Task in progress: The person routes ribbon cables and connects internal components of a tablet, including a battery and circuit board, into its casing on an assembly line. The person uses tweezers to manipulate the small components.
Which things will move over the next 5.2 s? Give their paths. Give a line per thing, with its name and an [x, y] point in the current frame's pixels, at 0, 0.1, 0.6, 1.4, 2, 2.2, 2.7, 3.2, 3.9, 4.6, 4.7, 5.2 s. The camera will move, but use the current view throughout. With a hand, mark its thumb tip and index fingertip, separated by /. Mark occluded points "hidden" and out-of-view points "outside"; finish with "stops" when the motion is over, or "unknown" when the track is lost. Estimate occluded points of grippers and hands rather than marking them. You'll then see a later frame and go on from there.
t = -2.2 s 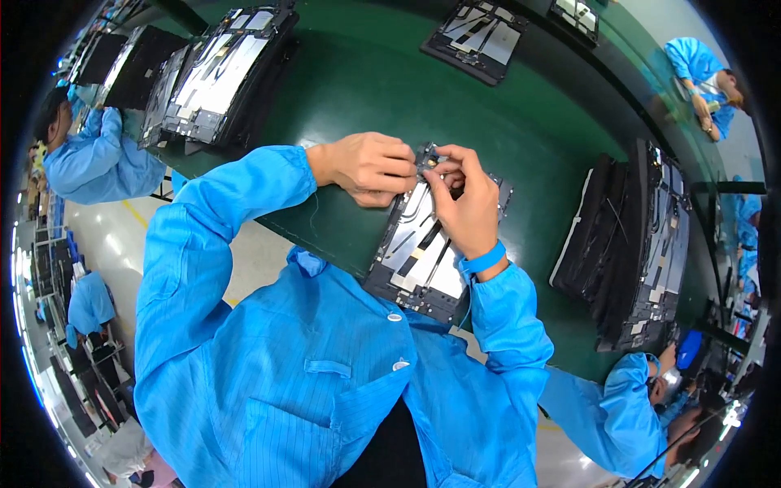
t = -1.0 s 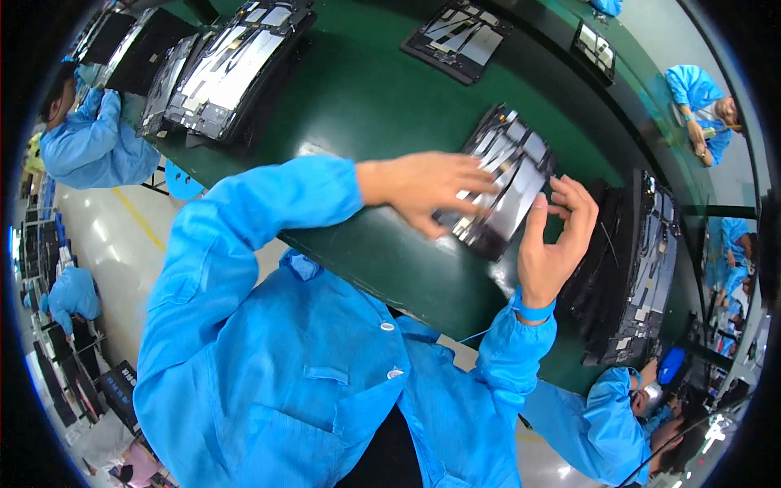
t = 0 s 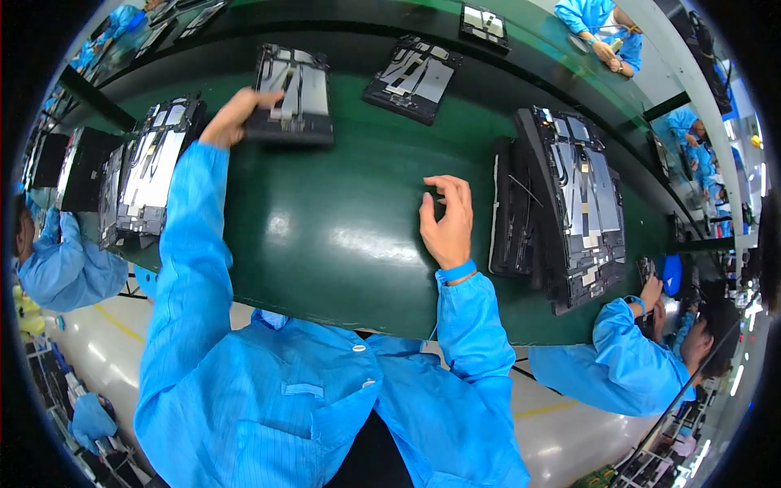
open tablet casing with silver panels: [293, 91] [295, 153] [340, 271] [335, 265] [336, 267] [337, 268] [339, 268] [337, 266] [342, 265] [355, 261] [355, 262] [365, 262]
black foam pad: [290, 137] [292, 211] [317, 325] [310, 329] stops
left hand: [282, 97]/[283, 99] [284, 159]/[283, 155] [318, 258]/[301, 264] [325, 235]/[319, 230] [325, 235]/[320, 231] [325, 235]/[320, 231] [329, 230]/[324, 225] [320, 248]/[333, 237] [325, 247]/[335, 234] [371, 257]/[360, 210] [355, 256]/[355, 204] [349, 269]/[392, 258]
right hand: [426, 197]/[426, 182] [430, 196]/[429, 184] [360, 218]/[359, 207] [358, 213]/[361, 207] [357, 215]/[361, 210] [357, 218]/[362, 211] [360, 227]/[366, 222] [364, 236]/[367, 229] [366, 244]/[369, 235] [400, 253]/[407, 250] [405, 256]/[413, 252] [416, 257]/[429, 251]

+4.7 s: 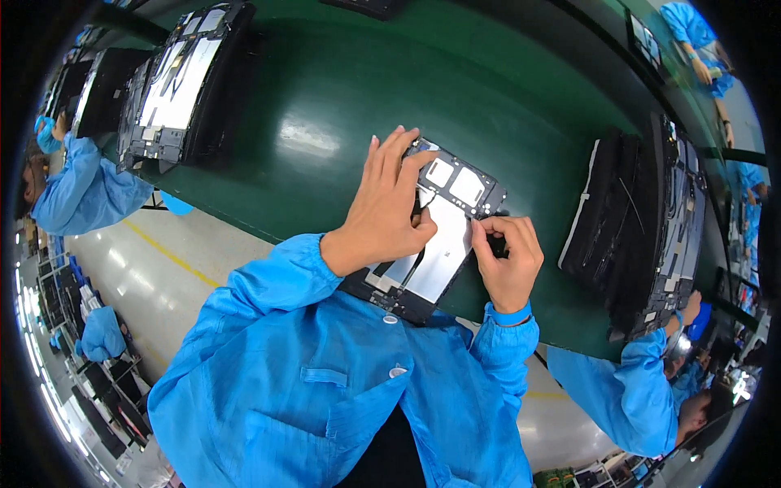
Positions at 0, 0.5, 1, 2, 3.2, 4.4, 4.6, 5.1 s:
left hand: [418, 212]/[434, 154] [407, 224]/[459, 224] [415, 225]/[465, 227] [417, 224]/[464, 224] [431, 221]/[471, 223] [355, 235]/[378, 228] [354, 240]/[379, 233] [355, 241]/[378, 236]
right hand: [475, 226]/[486, 226] [485, 229]/[502, 227] [483, 233]/[498, 227] [492, 218]/[501, 217] [484, 222]/[498, 179] [403, 226]/[397, 216] [401, 225]/[396, 222] [406, 225]/[403, 222]

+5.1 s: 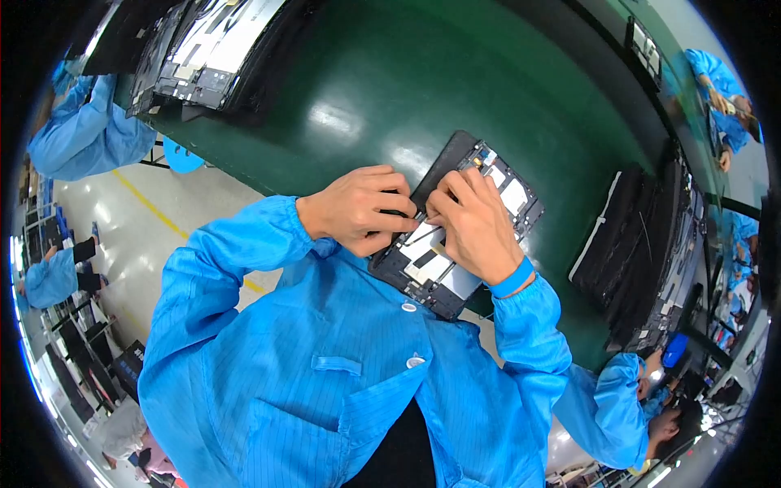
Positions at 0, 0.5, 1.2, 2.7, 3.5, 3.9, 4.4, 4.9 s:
left hand: [386, 227]/[412, 225] [384, 229]/[410, 225] [383, 228]/[411, 225] [401, 236]/[413, 215] [385, 240]/[405, 219] [381, 240]/[402, 221] [378, 243]/[401, 222] [386, 242]/[401, 222]
right hand: [440, 220]/[440, 215] [434, 217]/[436, 211] [436, 217]/[435, 213] [460, 205]/[448, 192] [458, 200]/[455, 192] [461, 199]/[457, 193] [467, 210]/[462, 202] [463, 200]/[462, 196]

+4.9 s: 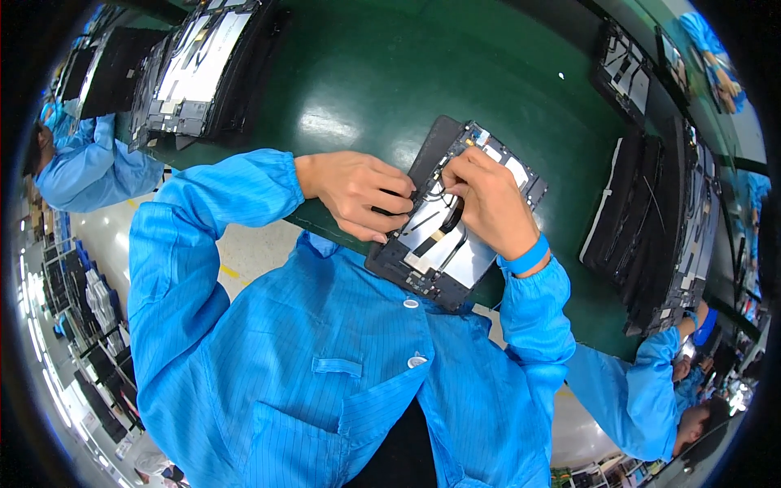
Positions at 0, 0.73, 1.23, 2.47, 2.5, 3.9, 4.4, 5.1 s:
open tablet casing with silver panels: [458, 215] [457, 217] [460, 218] [466, 215] [466, 215] [481, 205] [391, 39] outside
black foam pad: [433, 146] [433, 146] [433, 146] [433, 146] [433, 146] [433, 146] [433, 124] outside
open tablet casing with silver panels: [624, 71] [624, 71] [624, 71] [624, 71] [624, 71] [624, 71] outside [569, 34]
left hand: [384, 238]/[398, 217] [403, 215]/[417, 196] [408, 215]/[419, 200] [430, 194]/[436, 179] [431, 193]/[437, 178] [414, 284]/[458, 255] [395, 208]/[415, 126] [406, 16]/outside
right hand: [458, 187]/[455, 182] [452, 182]/[454, 175] [456, 182]/[456, 175] [465, 155]/[477, 147] [466, 153]/[479, 146] [529, 170]/[544, 161] [500, 31]/[529, 6] [570, 104]/[585, 62]

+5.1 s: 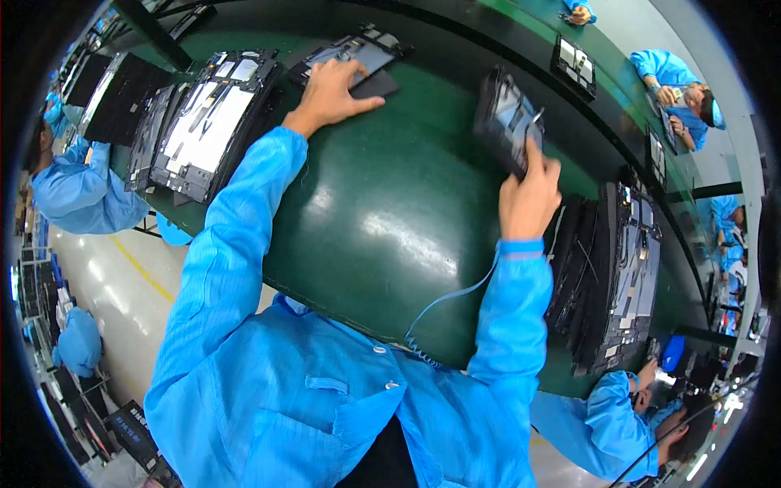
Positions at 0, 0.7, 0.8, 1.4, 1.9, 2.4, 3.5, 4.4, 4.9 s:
open tablet casing with silver panels: [351, 57] [353, 15] [353, 15] [353, 15] [353, 15] [353, 15] [353, 15] [291, 19] [270, 11]
black foam pad: [376, 85] [322, 45] [305, 47] [305, 47] [305, 47] [305, 47] [305, 47] [305, 47] hidden
open tablet casing with silver panels: [510, 120] [472, 262] [477, 258] [448, 260] [431, 281] [432, 289] [423, 279] [438, 200] [440, 209]
left hand: [376, 102]/[359, 75] [333, 57]/[311, 35] [353, 75]/[344, 53] [420, 218]/[443, 172] [405, 240]/[426, 192] [404, 240]/[426, 193] [391, 45]/[387, 24] [277, 32]/[272, 11] [256, 14]/[251, 28]
right hand: [514, 179]/[528, 139] [461, 331]/[458, 288] [464, 331]/[458, 297] [482, 205]/[484, 195] [479, 218]/[478, 216] [476, 214]/[476, 212] [473, 235]/[471, 229] [471, 242]/[474, 234] [472, 247]/[476, 240]

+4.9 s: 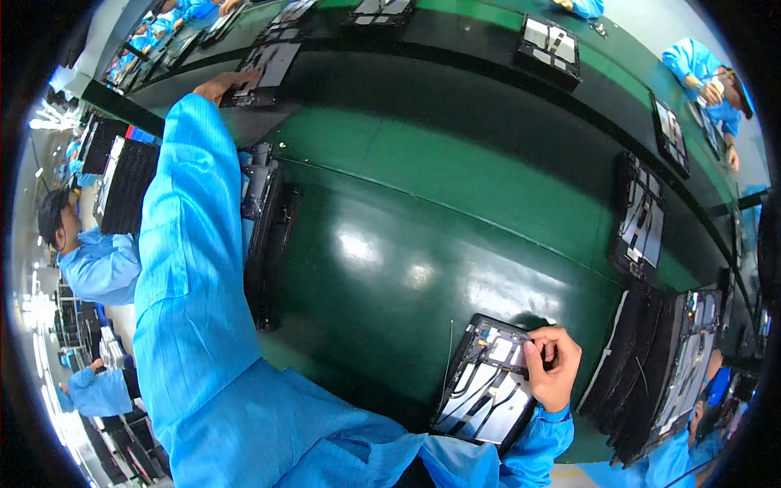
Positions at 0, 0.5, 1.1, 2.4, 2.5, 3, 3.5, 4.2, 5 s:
open tablet casing with silver panels: [264, 72] [249, 105] [249, 105] hidden hidden hidden hidden hidden hidden
left hand: [256, 69]/[255, 84] [259, 55]/[254, 46] [453, 353]/[460, 297] [458, 354]/[461, 350] [458, 355]/[461, 350] [459, 359]/[463, 346] [471, 358]/[485, 315] [472, 372]/[512, 364] [486, 375]/[519, 363]
right hand: [526, 345]/[530, 339] [521, 336]/[526, 323] [523, 324]/[532, 313] [516, 363]/[528, 339] [515, 367]/[525, 344] [519, 361]/[526, 343] [528, 359]/[546, 350] [534, 359]/[551, 345] [536, 348]/[552, 337]

